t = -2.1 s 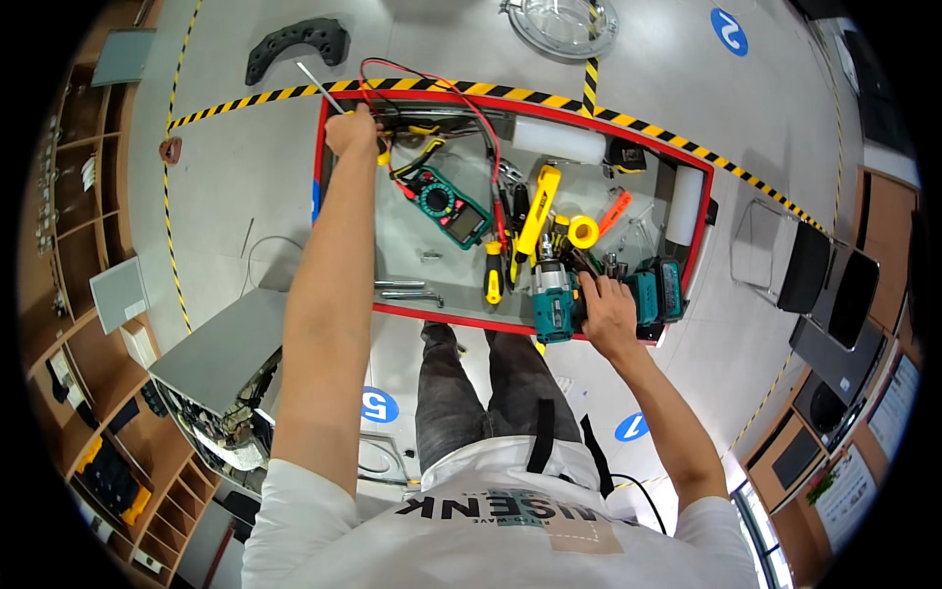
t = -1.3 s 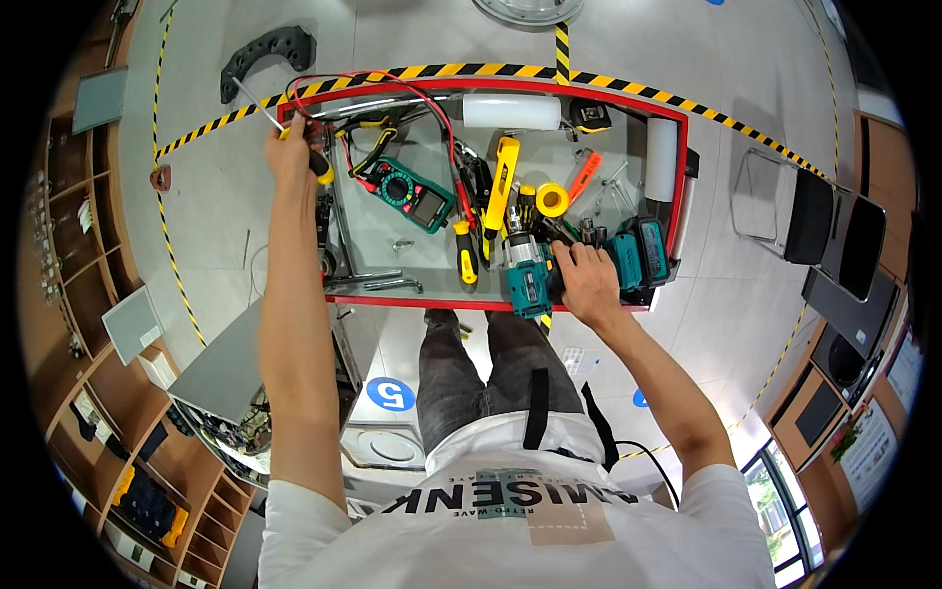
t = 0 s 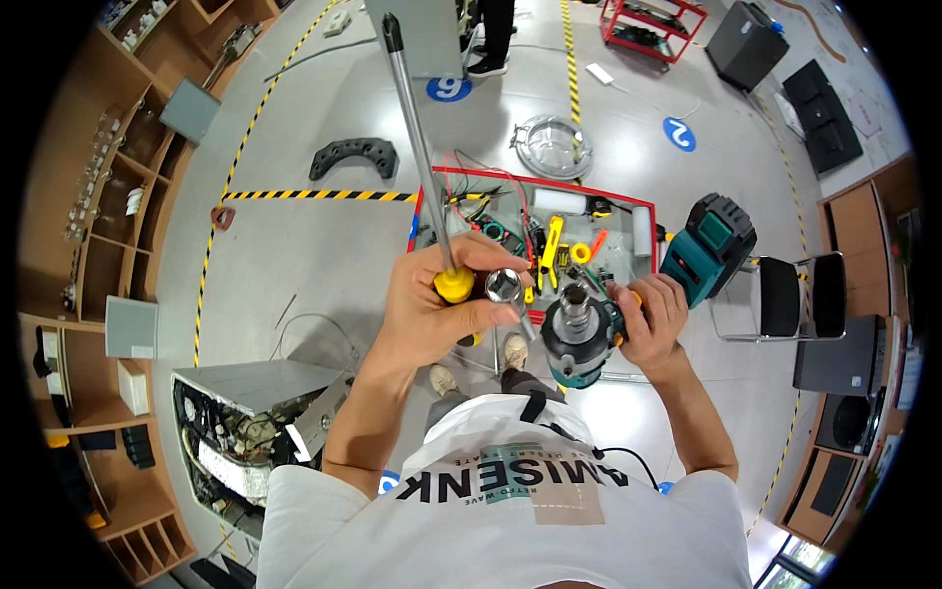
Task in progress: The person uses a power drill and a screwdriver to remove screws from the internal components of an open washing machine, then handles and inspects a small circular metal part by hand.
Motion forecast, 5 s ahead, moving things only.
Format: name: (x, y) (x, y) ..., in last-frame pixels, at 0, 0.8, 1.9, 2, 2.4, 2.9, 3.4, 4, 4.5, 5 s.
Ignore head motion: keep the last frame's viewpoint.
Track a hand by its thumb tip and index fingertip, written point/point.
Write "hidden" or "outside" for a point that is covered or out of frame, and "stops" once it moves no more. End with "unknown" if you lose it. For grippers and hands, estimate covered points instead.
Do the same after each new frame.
teal cordless power drill: (636, 299) (653, 341) (610, 340) (605, 341) (621, 346) (642, 361) (627, 409) (630, 383) (626, 380) (630, 390)
yellow and black handled screwdriver: (449, 272) (429, 381) (329, 223) (326, 224) (303, 236) (308, 259) (411, 275) (485, 299) (510, 285) (561, 266)
long chrome socket extension bar: (502, 289) (462, 459) (355, 243) (357, 252) (379, 321) (381, 286) (475, 274) (541, 294) (563, 273) (554, 273)
left hand: (518, 321)/(515, 266) (506, 444)/(513, 392) (299, 178)/(316, 174) (298, 177)/(317, 171) (271, 189)/(310, 172) (315, 223)/(326, 219) (411, 237)/(416, 243) (490, 276)/(490, 288) (522, 270)/(516, 279) (573, 274)/(562, 273)
right hand: (617, 289)/(615, 285) (617, 303)/(605, 336) (607, 331)/(605, 302) (603, 331)/(594, 308) (608, 327)/(586, 325) (641, 361)/(645, 326) (620, 419)/(633, 385) (624, 392)/(628, 362) (623, 389)/(627, 358) (624, 399)/(631, 371)

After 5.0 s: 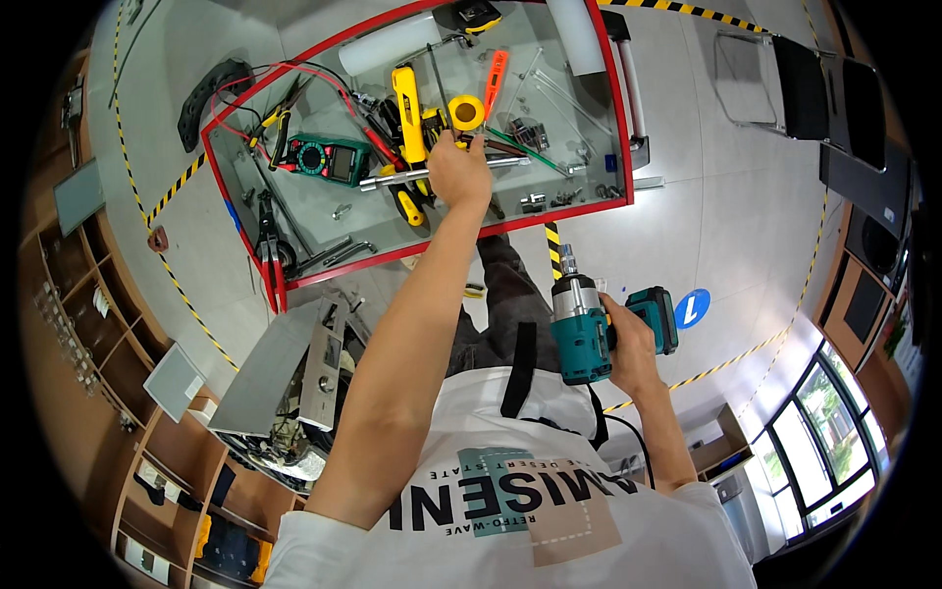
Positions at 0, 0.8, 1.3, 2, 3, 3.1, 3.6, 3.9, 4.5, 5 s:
teal cordless power drill: (603, 324) (605, 330) (607, 457) outside outside outside outside outside (603, 344) (604, 205)
yellow and black handled screwdriver: (453, 133) (474, 178) (423, 411) (363, 497) (401, 498) (394, 503) (411, 586) (394, 567) (367, 291) (373, 285)
chrome socket with rusty brown shank: (492, 150) (501, 162) (484, 421) (423, 527) (457, 521) (457, 529) outside (460, 588) (409, 260) (414, 253)
left hand: (478, 137)/(460, 140) (512, 177)/(479, 149) (486, 419)/(471, 382) (357, 508)/(416, 482) (401, 498)/(441, 490) (403, 510)/(441, 493) outside (454, 584)/(465, 569) (375, 263)/(373, 264) (381, 256)/(378, 258)
right hand: (598, 334)/(603, 294) (600, 332)/(611, 290) (626, 370)/(623, 368) (623, 432)/(605, 458) (627, 437)/(612, 466) (627, 440)/(614, 467) (626, 443)/(620, 498) (627, 437)/(619, 488) (619, 332)/(610, 293) (624, 198)/(612, 161)

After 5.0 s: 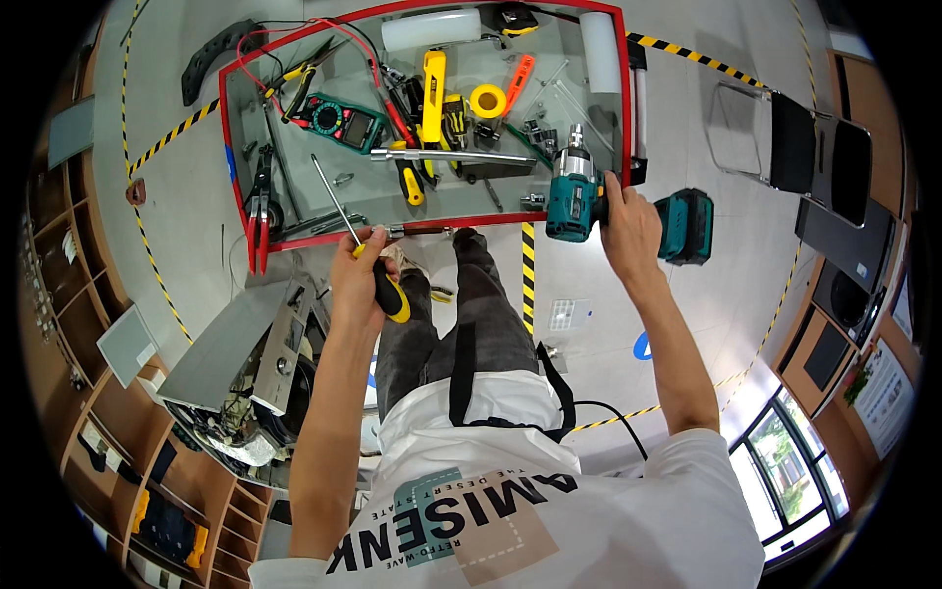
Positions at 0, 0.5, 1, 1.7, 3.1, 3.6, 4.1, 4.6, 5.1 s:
teal cordless power drill: (606, 209) (605, 144) (590, 120) (599, 121) stops
yellow and black handled screwdriver: (365, 256) (357, 257) (355, 265) (352, 276) (335, 287) (312, 324) (357, 415) (404, 456) (342, 337)
chrome socket with rusty brown shank: (412, 231) (403, 230) (399, 236) (394, 245) (380, 249) (353, 278) (402, 401) (439, 437) (391, 314)
short chrome socket: hidden hidden hidden hidden (544, 211) (560, 264) (461, 373) (485, 393) (462, 311)
right hand: (617, 212)/(612, 176) (609, 153)/(605, 110) (590, 127)/(597, 87) (551, 149)/(569, 151) (521, 234)/(540, 193) (512, 290)/(544, 227) (475, 383)/(459, 361) (489, 396)/(478, 386) (475, 329)/(475, 296)

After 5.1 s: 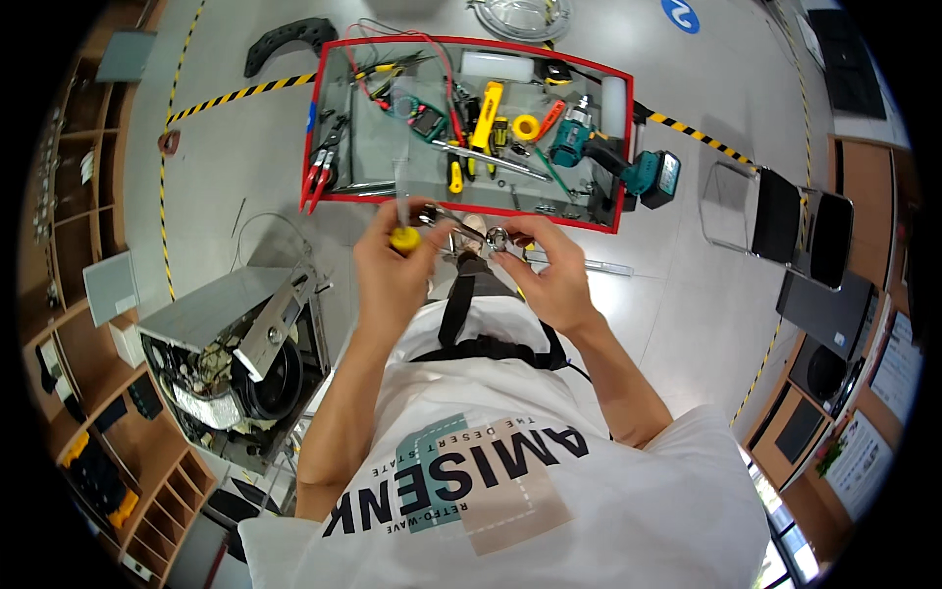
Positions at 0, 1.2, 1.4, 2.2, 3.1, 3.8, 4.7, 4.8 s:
yellow and black handled screwdriver: (403, 233) (478, 196) (484, 200) (385, 268) (256, 404) (223, 406) (411, 272) (422, 241)
chrome socket with rusty brown shank: (449, 222) (503, 195) (506, 192) hidden hidden hidden hidden hidden
short chrome socket: (497, 239) (555, 197) hidden hidden hidden hidden hidden hidden
left hand: (448, 228)/(427, 213) (494, 198)/(484, 200) (490, 191)/(485, 198) (352, 270)/(372, 273) (227, 410)/(237, 403) (222, 410)/(229, 407) (246, 338)/(254, 341) (255, 324)/(265, 328)
right hand: (503, 257)/(511, 227) (547, 203)/(550, 192) (502, 214)/(504, 207) (391, 300)/(382, 280) (250, 425)/(248, 410) (218, 426)/(208, 410) (393, 298)/(410, 285) (408, 266)/(424, 252)

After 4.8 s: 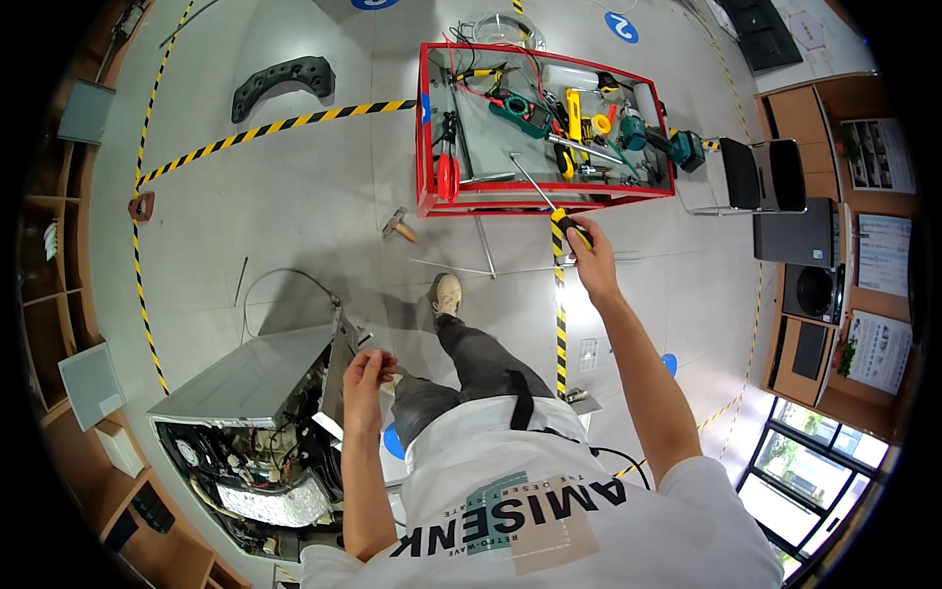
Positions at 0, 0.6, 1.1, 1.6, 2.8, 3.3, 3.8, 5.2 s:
yellow and black handled screwdriver: (561, 216) (521, 162) (531, 144) hidden hidden hidden hidden hidden
L-shaped steel socket wrench: (487, 178) (487, 178) (487, 136) (486, 95) (297, 519) (250, 520) (236, 514) (248, 509)
left hand: (376, 353)/(387, 356) (390, 314)/(400, 321) (350, 299)/(361, 305) (348, 272)/(361, 278) (305, 489)/(304, 477) (268, 471)/(262, 464) (268, 469)/(267, 461) (283, 450)/(283, 444)
right hand: (571, 232)/(573, 223) (531, 179)/(541, 163) (474, 167)/(484, 163) (521, 137)/(527, 141) (295, 460)/(291, 430) (238, 524)/(235, 515) (224, 519)/(222, 517) (232, 535)/(226, 532)

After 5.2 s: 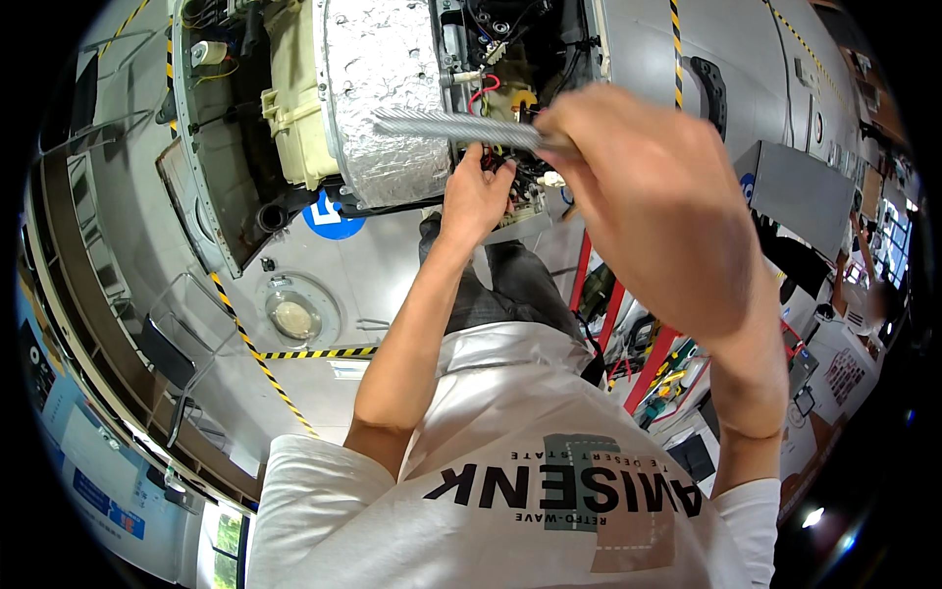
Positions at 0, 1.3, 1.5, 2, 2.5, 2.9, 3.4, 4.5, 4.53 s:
L-shaped steel socket wrench: (508, 137) (613, 7) (566, 6) outside outside outside outside outside outside
left hand: (511, 164)/(501, 150) (435, 114)/(390, 79) (437, 114)/(393, 78) (439, 113)/(395, 77) (442, 113)/(395, 78) (443, 115)/(396, 80) (433, 110)/(384, 79) outside/(486, 12) outside/(492, 12)
right hand: (553, 141)/(567, 125) outside outside outside outside outside outside outside outside

